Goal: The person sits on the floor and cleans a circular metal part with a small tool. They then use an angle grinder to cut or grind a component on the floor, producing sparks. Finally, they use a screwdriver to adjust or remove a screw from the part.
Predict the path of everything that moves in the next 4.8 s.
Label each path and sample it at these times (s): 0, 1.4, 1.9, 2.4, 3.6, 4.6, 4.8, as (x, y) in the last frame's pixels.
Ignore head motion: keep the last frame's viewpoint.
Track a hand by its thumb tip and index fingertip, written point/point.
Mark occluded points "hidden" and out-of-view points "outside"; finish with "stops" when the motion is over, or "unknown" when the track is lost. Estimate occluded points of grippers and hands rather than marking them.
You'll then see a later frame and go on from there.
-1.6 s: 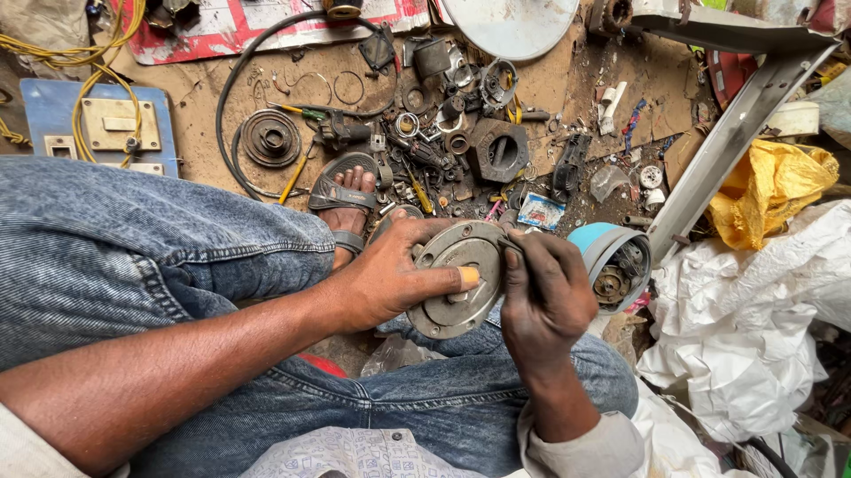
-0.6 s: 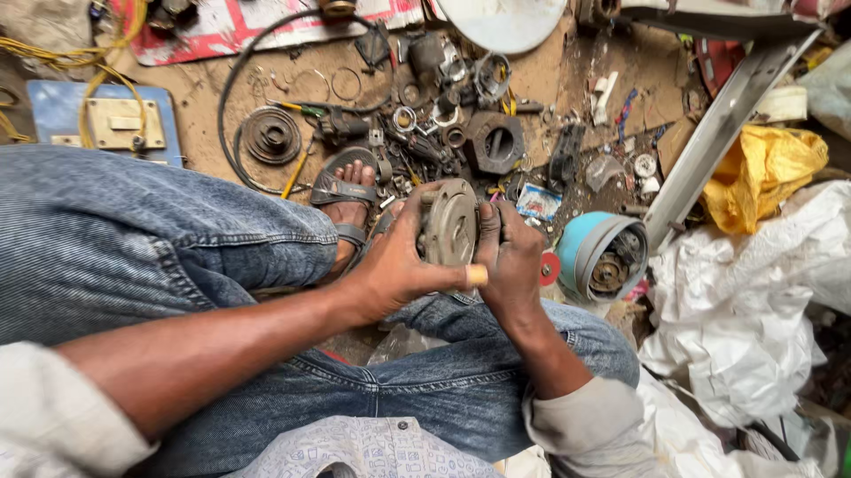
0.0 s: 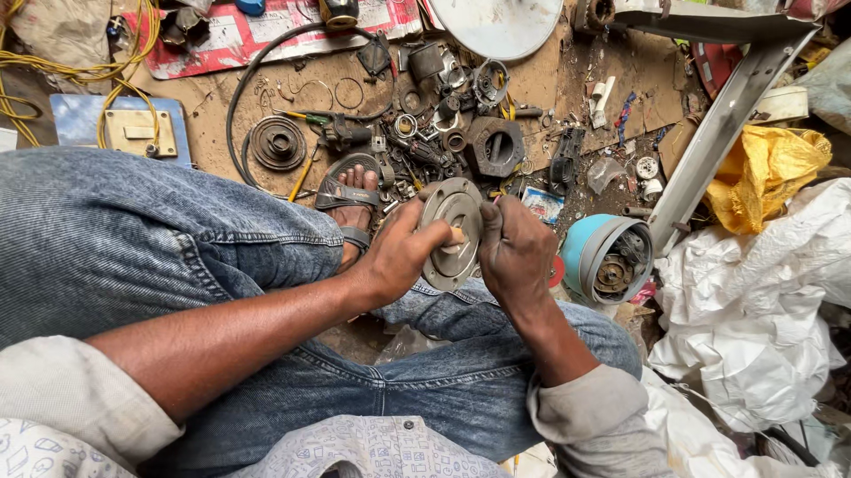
round grey metal fuel cap: (449, 234) (436, 217) (461, 224) (431, 261) (436, 224) (429, 245) (439, 245)
L-shaped metal hex key: (491, 206) (529, 226) (498, 220) hidden (480, 231) (502, 217) (506, 214)
left hand: (442, 247)/(450, 234) (448, 202)/(451, 208) (469, 225)/(471, 203) (427, 189)/(453, 234) (423, 201)/(436, 160) (426, 215)/(436, 213) (432, 241)/(452, 208)
right hand: (485, 203)/(499, 228) (559, 189)/(532, 188) (579, 171)/(545, 191) (429, 245)/(439, 237) (456, 263)/(487, 220) (536, 214)/(568, 162) (530, 215)/(511, 197)

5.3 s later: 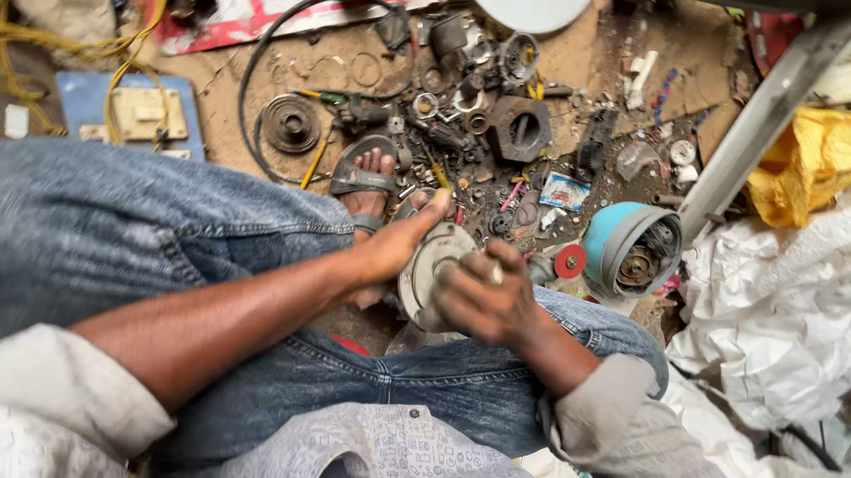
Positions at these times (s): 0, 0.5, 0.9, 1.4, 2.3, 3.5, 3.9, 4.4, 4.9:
round grey metal fuel cap: (439, 275) (439, 214) (437, 264) (438, 226) (443, 260) (441, 263) (436, 243) (438, 260) (439, 255)
L-shaped metal hex key: (522, 211) (520, 216) (482, 242) (494, 264) (488, 247) (483, 247) (494, 236) (516, 244) (533, 228)
left hand: (447, 194)/(476, 242) (415, 134)/(462, 178) (430, 202)/(453, 209) (400, 157)/(456, 198) (437, 187)/(437, 184) (422, 195)/(449, 215) (402, 182)/(394, 157) (423, 195)/(388, 156) (422, 190)/(456, 217)
right hand: (430, 300)/(447, 293) (548, 225)/(547, 207) (491, 263)/(485, 229) (496, 301)/(487, 287) (491, 259)/(490, 236) (491, 260)/(488, 223) (490, 266)/(498, 253) (521, 242)/(516, 231) (532, 232)/(529, 218)

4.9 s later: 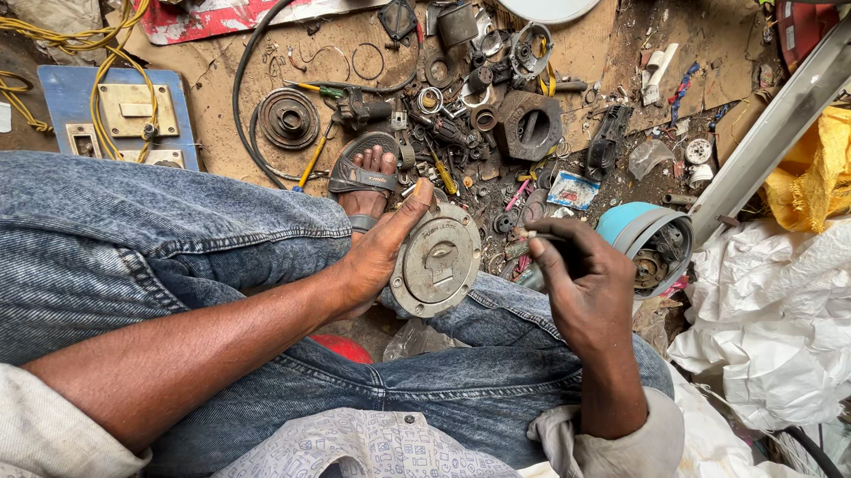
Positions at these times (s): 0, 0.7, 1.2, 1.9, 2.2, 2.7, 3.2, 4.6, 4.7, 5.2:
round grey metal fuel cap: (436, 259) (440, 258) (445, 273) (443, 266) (440, 265) (441, 259) (446, 266) (443, 237) (441, 236) (446, 268)
L-shaped metal hex key: (536, 235) (571, 212) (495, 236) (483, 231) (476, 230) (485, 224) (490, 234) (497, 219) (493, 217) (509, 268)
left hand: (417, 192)/(455, 217) (417, 190)/(453, 217) (457, 232)/(478, 225) (455, 255)/(466, 214) (461, 271)/(465, 212) (448, 265)/(462, 244) (446, 265)/(462, 252) (452, 218)/(478, 178) (441, 212)/(475, 176) (455, 209)/(500, 237)
right hand: (534, 240)/(532, 224) (564, 215)/(575, 176) (500, 239)/(501, 229) (486, 232)/(490, 229) (479, 227)/(479, 229) (491, 230)/(493, 219) (487, 237)/(492, 231) (488, 218)/(488, 229) (486, 221)/(487, 230) (497, 286)/(516, 276)

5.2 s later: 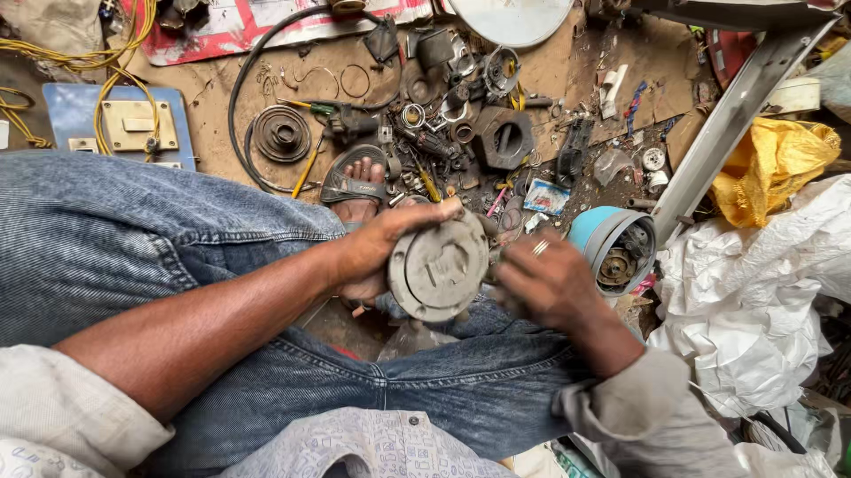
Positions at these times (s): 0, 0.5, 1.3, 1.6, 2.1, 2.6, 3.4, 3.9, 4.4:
round grey metal fuel cap: (439, 263) (437, 247) (440, 252) (435, 231) (442, 218) (433, 247) (436, 246) (430, 225) (431, 237)
L-shaped metal hex key: (495, 266) (509, 244) (483, 240) (493, 235) (509, 228) (464, 244) (479, 240) (492, 229) (495, 242)
left hand: (446, 206)/(486, 236) (442, 195)/(479, 204) (453, 248)/(463, 210) (444, 212)/(445, 185) (451, 196)/(459, 176) (448, 223)/(456, 198) (446, 227)/(455, 201) (441, 203)/(444, 182) (438, 215)/(440, 194)
right hand: (485, 283)/(502, 272) (505, 260)/(520, 218) (488, 261)/(484, 212) (446, 321)/(441, 294) (516, 237)/(519, 222) (479, 268)/(466, 244) (482, 258)/(479, 229) (504, 250)/(505, 210) (486, 249)/(500, 235)

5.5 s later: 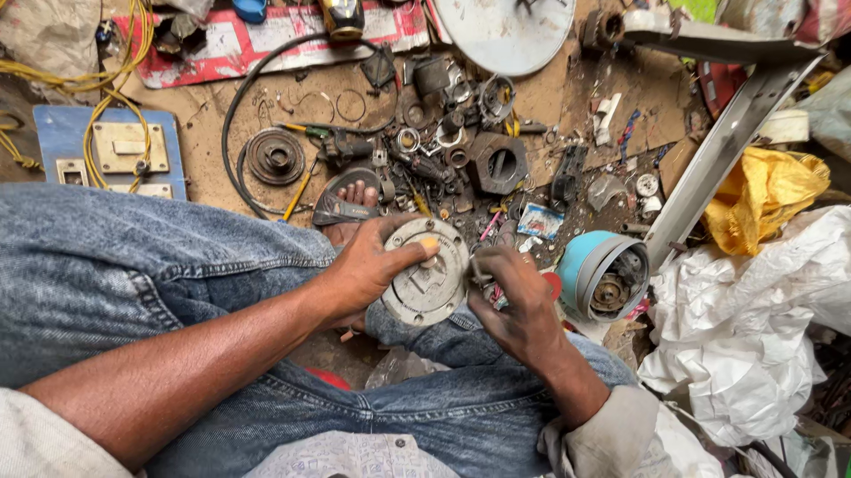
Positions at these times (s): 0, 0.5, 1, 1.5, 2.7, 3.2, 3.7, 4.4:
round grey metal fuel cap: (424, 271) (427, 269) (425, 268) (438, 290) (430, 261) (430, 266) (432, 270) (432, 282)
L-shaped metal hex key: (476, 268) (479, 266) (483, 269) (490, 263) (505, 251) (487, 251) (485, 256) (474, 257)
left hand: (435, 245)/(439, 227) (437, 246)/(439, 228) (436, 245)/(436, 224) (414, 221)/(439, 224) (433, 235)/(459, 222) (429, 237)/(450, 219) (435, 249)/(449, 228) (427, 250)/(446, 242)
right hand: (471, 289)/(474, 269) (467, 280)/(475, 267) (469, 278)/(478, 265) (470, 272)/(470, 268) (506, 260)/(506, 240) (487, 261)/(494, 239) (481, 262)/(490, 247) (466, 262)/(468, 254)

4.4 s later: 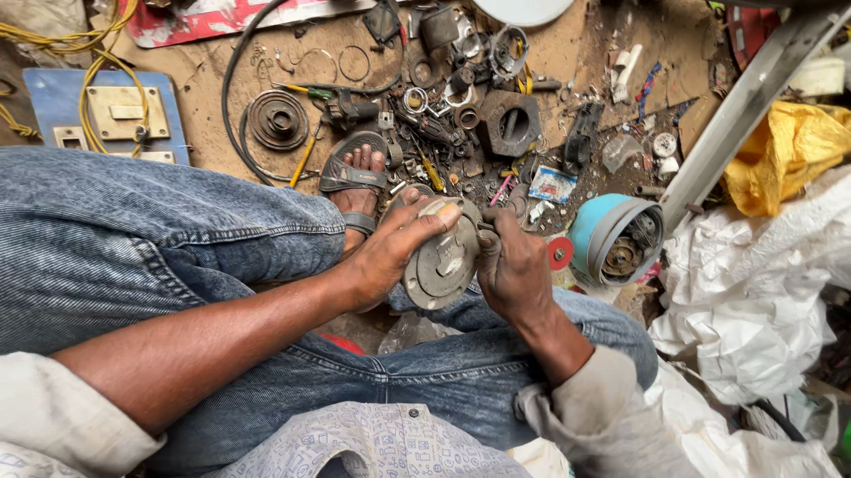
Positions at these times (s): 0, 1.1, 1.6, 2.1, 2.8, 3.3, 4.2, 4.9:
round grey metal fuel cap: (441, 252) (451, 231) (426, 232) (427, 224) (427, 258) (437, 252) (426, 240) (430, 202)
L-shaped metal hex key: (485, 227) (489, 209) hidden hidden (483, 244) (503, 218) (470, 161) hidden
left hand: (436, 220)/(456, 211) (461, 243)/(446, 178) (437, 221)/(446, 176) (421, 220)/(431, 206) (414, 211)/(467, 238) (436, 270)/(464, 197) (426, 216)/(453, 198) (423, 195)/(440, 148)
right hand: (478, 232)/(479, 224) (484, 206)/(490, 220) (462, 210)/(461, 228) (461, 210)/(465, 234) (474, 275)/(502, 259) (554, 203)/(519, 194) (472, 180)/(478, 203) (478, 226)/(504, 186)

